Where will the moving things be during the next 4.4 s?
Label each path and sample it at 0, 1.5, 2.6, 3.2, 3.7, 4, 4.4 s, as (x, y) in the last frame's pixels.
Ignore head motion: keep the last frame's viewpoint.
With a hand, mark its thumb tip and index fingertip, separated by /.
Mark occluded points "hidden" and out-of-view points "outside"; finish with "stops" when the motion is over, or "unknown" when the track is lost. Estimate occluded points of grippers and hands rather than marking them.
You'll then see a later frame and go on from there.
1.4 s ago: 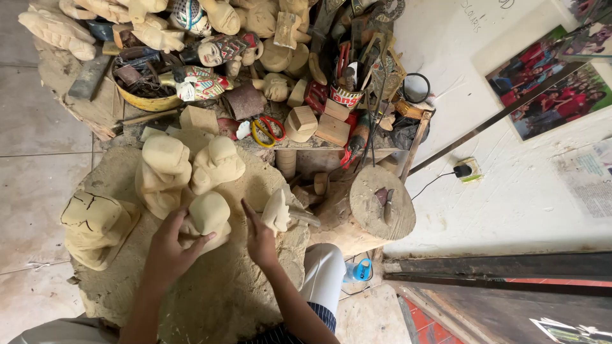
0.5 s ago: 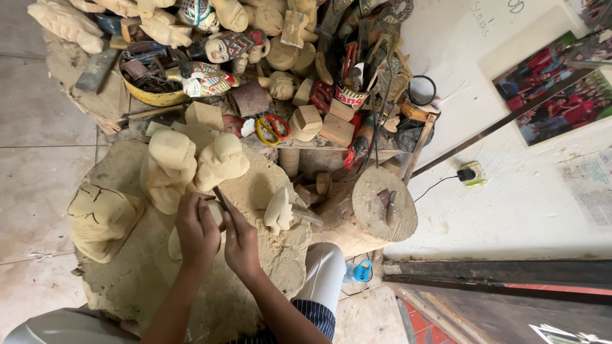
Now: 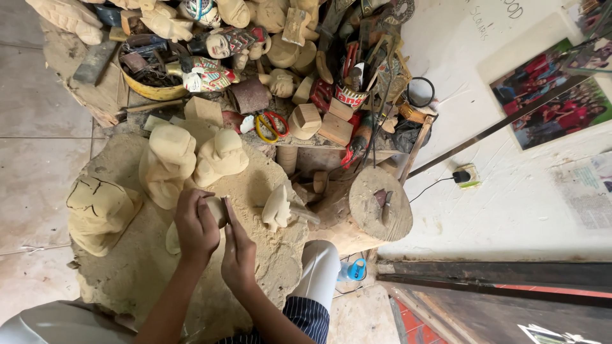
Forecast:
folded piece of brown sandpaper: (226, 209) (230, 216) (227, 210) (222, 191) (229, 200) (227, 191) (227, 197)
right hand: (229, 225)/(226, 203) (230, 232)/(230, 209) (228, 226)/(230, 201) (229, 203)/(222, 190) (229, 213)/(226, 197) (230, 206)/(225, 191) (229, 213)/(225, 197)

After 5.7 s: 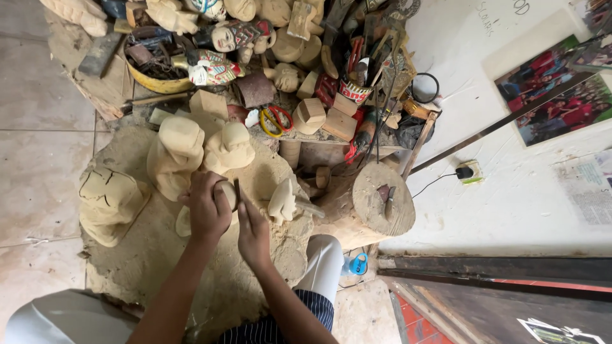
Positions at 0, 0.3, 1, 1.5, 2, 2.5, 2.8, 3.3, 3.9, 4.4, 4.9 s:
pale carved wooden seated figurine: (210, 203) (214, 204) (219, 208) (223, 205) (216, 203) (221, 203) (217, 205) (216, 206) (229, 201) (238, 195) (236, 206)
folded piece of brown sandpaper: (237, 191) (268, 157) (260, 202) (260, 198) (265, 208) stops
left hand: (218, 184)/(225, 184) (228, 189)/(225, 183) (223, 174)/(229, 163) (217, 202)/(220, 183) (199, 191)/(213, 186) (203, 198)/(210, 185) (190, 208)/(196, 195) (181, 208)/(191, 197) (202, 202)/(209, 217) (224, 221)/(213, 195) (230, 227)/(212, 194)
right hand: (238, 201)/(232, 187) (276, 159)/(272, 152) (267, 205)/(261, 198) (260, 204)/(256, 190) (217, 184)/(209, 178) (242, 192)/(224, 176) (251, 193)/(226, 173) (244, 198)/(232, 190) (240, 221)/(252, 191) (262, 207)/(262, 187) (263, 216)/(254, 207)

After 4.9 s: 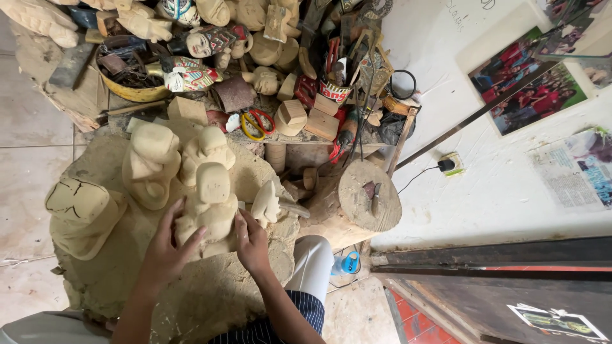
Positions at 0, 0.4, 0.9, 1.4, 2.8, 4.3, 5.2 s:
pale carved wooden seated figurine: (209, 208) (199, 223) (192, 213) (188, 211) (208, 186) (221, 181) (221, 181)
folded piece of brown sandpaper: (241, 205) (241, 205) (231, 215) (227, 216) (231, 215) (287, 218) (215, 226)
small flat wing-shaped wood carving: (266, 204) (266, 204) (266, 204) (266, 204) (266, 204) (267, 200) (202, 230)
left hand: (203, 229)/(185, 198) (208, 206)/(177, 191) (179, 191)/(169, 184) (180, 189)/(168, 175) (225, 185)/(199, 155) (276, 215)/(255, 192) (218, 247)/(198, 215)
right hand: (238, 216)/(230, 208) (234, 224)/(224, 219) (242, 198)/(233, 184) (230, 207)/(222, 200) (217, 228)/(228, 219) (294, 223)/(292, 220) (219, 232)/(213, 222)

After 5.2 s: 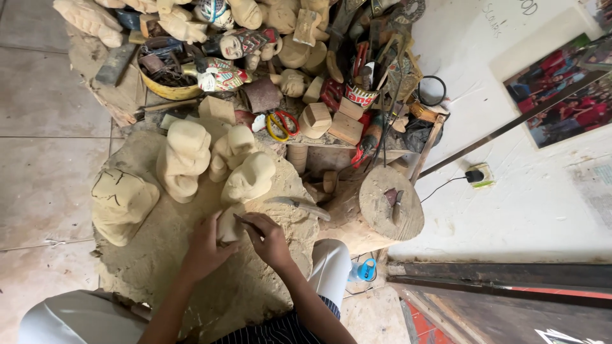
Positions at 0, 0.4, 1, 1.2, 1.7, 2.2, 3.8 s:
left hand: (243, 242)/(225, 210) (244, 239)/(223, 221) (240, 242)/(219, 220) (245, 241)/(220, 222) (237, 242)/(219, 225) stops
right hand: (245, 227)/(241, 217) (243, 230)/(238, 217) (244, 232)/(229, 225) (245, 231)/(238, 226) (243, 222)/(231, 216) (249, 222)/(236, 214) (247, 223)/(237, 220)

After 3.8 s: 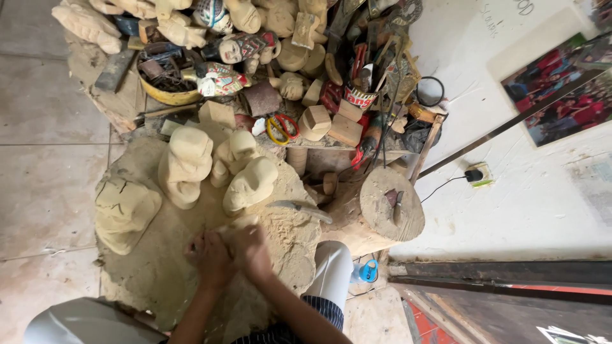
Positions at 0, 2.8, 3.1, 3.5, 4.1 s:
folded piece of brown sandpaper: hidden (249, 217) (251, 223) (272, 206) (266, 213)
left hand: (245, 250)/(222, 234) (246, 244)/(223, 229) (244, 247)/(221, 231) (249, 247)/(224, 230) (250, 241)/(242, 220)
right hand: (251, 231)/(241, 228) (254, 227)/(246, 218) (255, 237)/(248, 223) (274, 212)/(271, 204) (269, 221)/(268, 215)

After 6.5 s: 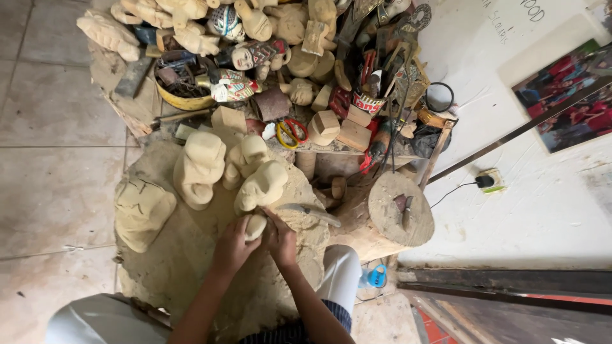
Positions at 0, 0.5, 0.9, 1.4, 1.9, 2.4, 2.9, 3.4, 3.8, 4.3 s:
folded piece of brown sandpaper: (266, 216) (261, 219) (269, 217) (263, 215) (253, 227) (265, 216) (265, 217) (256, 224) (289, 219) (271, 214)
small flat wing-shaped wood carving: (254, 226) (254, 229) (256, 226) (254, 228) (251, 233) (253, 227) (252, 225) (251, 224) (260, 226) (266, 236)
left hand: (262, 238)/(251, 217) (265, 238)/(253, 216) (263, 237)/(251, 215) (262, 238)/(251, 217) (259, 236)/(251, 216) (263, 237)/(251, 217) (261, 236)/(249, 218) (255, 235)/(252, 213) (267, 237)/(256, 219) (274, 247)/(262, 220)
right hand: (271, 223)/(264, 214) (266, 227)/(258, 218) (268, 223)/(262, 213) (266, 223)/(257, 215) (261, 229)/(249, 226) (271, 227)/(263, 216) (264, 224)/(256, 214) (266, 227)/(252, 221) (291, 224)/(291, 217) (278, 220)/(270, 214)

